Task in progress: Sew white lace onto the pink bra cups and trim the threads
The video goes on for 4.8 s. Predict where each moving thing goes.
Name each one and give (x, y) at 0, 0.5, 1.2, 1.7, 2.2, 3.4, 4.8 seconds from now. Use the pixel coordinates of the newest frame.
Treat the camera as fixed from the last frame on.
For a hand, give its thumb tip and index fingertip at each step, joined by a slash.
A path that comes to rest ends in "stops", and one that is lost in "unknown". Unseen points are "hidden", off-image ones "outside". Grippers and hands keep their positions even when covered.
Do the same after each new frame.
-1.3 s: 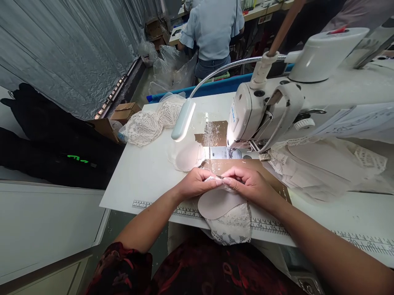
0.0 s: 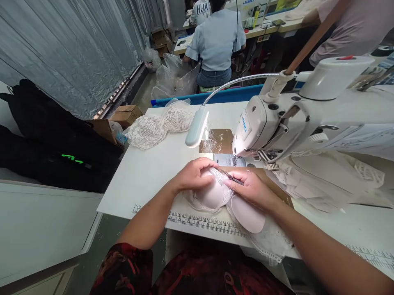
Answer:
pink bra cup with white lace: (209, 193) (211, 196) (213, 197) (209, 192) (213, 194) (216, 192) (221, 194)
left hand: (215, 178)/(219, 169) (225, 181)/(224, 183) (227, 182)/(224, 187) (207, 178)/(207, 177) (224, 182)/(220, 178) (224, 179)/(220, 182) (226, 181)/(224, 187)
right hand: (225, 180)/(225, 186) (233, 176)/(223, 172) (227, 180)/(224, 176) (227, 179)/(230, 190) (228, 181)/(224, 179) stops

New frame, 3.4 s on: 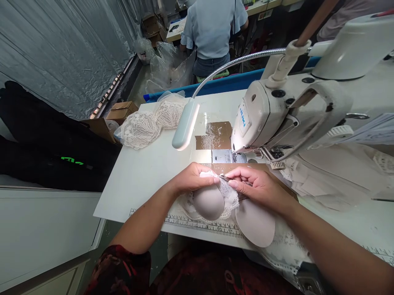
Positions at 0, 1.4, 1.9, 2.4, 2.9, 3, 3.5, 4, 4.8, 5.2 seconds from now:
pink bra cup with white lace: (258, 225) (258, 225) (258, 225) (258, 225) (258, 225) (258, 225) (258, 225) (239, 218) (169, 111) (169, 111)
pink bra cup with white lace: (209, 201) (214, 203) (216, 202) (218, 204) (215, 203) (216, 204) (208, 195) (194, 219) (135, 129) (137, 129)
black thread snips: (233, 179) (234, 179) (235, 179) (237, 180) (233, 179) (232, 180) (267, 183) (275, 200) (253, 215) (245, 221)
left hand: (222, 180)/(218, 183) (223, 182)/(222, 187) (221, 188)/(221, 186) (224, 185)/(217, 185) (223, 182)/(222, 186) (223, 183)/(222, 187) (211, 173)/(210, 177) (190, 208)/(189, 207) (151, 135)/(141, 118) (213, 194)/(217, 178)
right hand: (229, 181)/(223, 180) (226, 179)/(223, 182) (225, 182)/(223, 182) (223, 179)/(222, 183) (231, 182)/(225, 179) (228, 183)/(224, 182) (248, 188)/(246, 179) (257, 201)/(249, 192) (180, 139)/(172, 135) (252, 221)/(245, 220)

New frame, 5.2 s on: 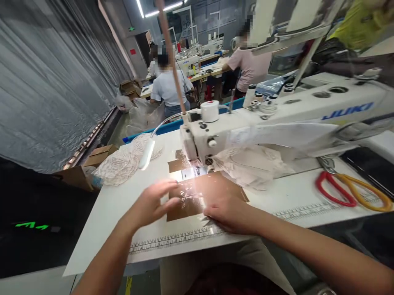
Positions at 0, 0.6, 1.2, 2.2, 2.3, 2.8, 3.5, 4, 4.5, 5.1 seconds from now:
black thread snips: (209, 219) (247, 223) (256, 205) (261, 200) stops
pink bra cup with white lace: hidden (268, 164) (259, 168) (201, 245) (200, 244) (198, 221) (195, 246) (204, 268) (208, 267) (202, 254)
pink bra cup with white lace: hidden (258, 164) (245, 167) (199, 228) (199, 228) (168, 225) (131, 207) stops
left hand: (176, 200)/(179, 188) (269, 178)/(268, 152) (249, 165)/(264, 150) (199, 225)/(187, 194) (197, 225)/(184, 194) (153, 209)/(162, 209) (189, 255)/(195, 230) (178, 232)/(191, 241) (186, 258)/(205, 242) (187, 288)/(197, 247)
right hand: (215, 217)/(212, 220) (258, 225)/(254, 224) (251, 210)/(244, 193) (204, 224)/(197, 211) (196, 226)/(191, 218) (208, 207)/(205, 201) (199, 250)/(200, 255) (209, 262)/(214, 257) (215, 261)/(217, 256) (200, 238)/(192, 224)

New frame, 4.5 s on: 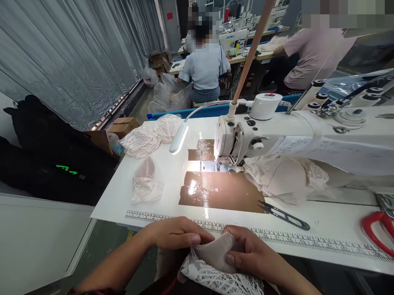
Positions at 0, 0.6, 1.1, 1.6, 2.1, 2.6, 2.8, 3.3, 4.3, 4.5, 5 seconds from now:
pink bra cup with white lace: (219, 261) (213, 246) (210, 222) (205, 216) (209, 219) (204, 206) (212, 201) (195, 222) (202, 226) (206, 224) (203, 212)
left hand: (200, 246)/(219, 237) (193, 269)/(209, 239) (194, 197)/(197, 207) (189, 197)/(190, 207) (192, 212)/(188, 213) (207, 229)/(207, 215) (182, 235)/(178, 241) (198, 228)/(199, 215) (195, 206)/(193, 204) (199, 214)/(201, 200) (197, 191)/(193, 196)
right hand: (227, 259)/(227, 253) (214, 232)/(205, 215) (218, 206)/(216, 208) (214, 214)/(210, 208) (225, 207)/(227, 218) (216, 195)/(222, 205) (217, 199)/(222, 204) (202, 213)/(207, 222) (205, 210)/(210, 218) (208, 208)/(213, 216) (218, 198)/(219, 201)

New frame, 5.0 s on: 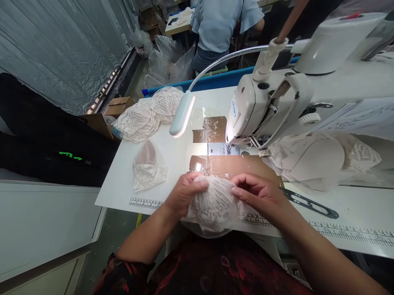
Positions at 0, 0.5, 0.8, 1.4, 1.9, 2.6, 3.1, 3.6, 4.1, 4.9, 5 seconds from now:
pink bra cup with white lace: (214, 204) (208, 163) (213, 170) (212, 159) (210, 159) (211, 156) (212, 156) (207, 153) (205, 157) (210, 158) (211, 157)
left hand: (207, 182)/(201, 186) (229, 169)/(225, 172) (228, 171)/(226, 175) (229, 157)/(232, 155) (223, 162)/(228, 156) (204, 164)/(212, 154) (205, 153)/(200, 158) (203, 152)/(200, 155) (201, 151)/(200, 157) (217, 159)/(220, 160) (223, 160)/(226, 160)
right hand: (232, 188)/(233, 191) (241, 167)/(233, 169) (241, 173)/(233, 175) (242, 164)/(229, 159) (241, 165)/(229, 160) (235, 168)/(225, 165) (229, 176)/(219, 175) (204, 163)/(207, 159) (206, 164)/(203, 162) (240, 165)/(230, 163) (240, 165)/(228, 162)

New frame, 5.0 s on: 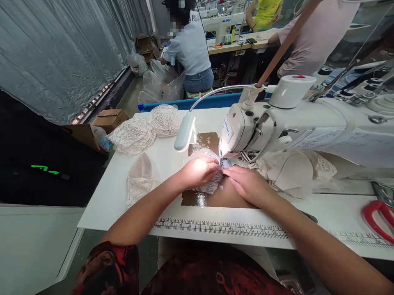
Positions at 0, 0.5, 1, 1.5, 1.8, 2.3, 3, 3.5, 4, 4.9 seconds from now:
pink bra cup with white lace: (206, 170) (206, 171) (205, 166) (181, 175) (181, 175) (180, 179) (142, 177) stops
pink bra cup with white lace: (142, 178) (142, 178) (142, 178) (142, 178) (139, 188) (227, 244) (221, 230) (225, 239) (215, 221) (225, 237)
left hand: (218, 172)/(221, 172) (218, 171)/(222, 169) (214, 169)/(219, 161) (155, 166)/(153, 161) (128, 181)/(129, 186) (195, 196)/(193, 185) (190, 219)/(200, 209) (212, 246)/(212, 202) (192, 223)/(196, 216) (206, 235)/(202, 204)
right hand: (233, 177)/(222, 174) (235, 180)/(222, 175) (232, 177)/(221, 171) (229, 177)/(220, 172) (222, 186)/(218, 174) (232, 223)/(213, 208) (234, 235)/(240, 234) (222, 241)/(221, 235) (233, 209)/(225, 214) (221, 224)/(221, 223)

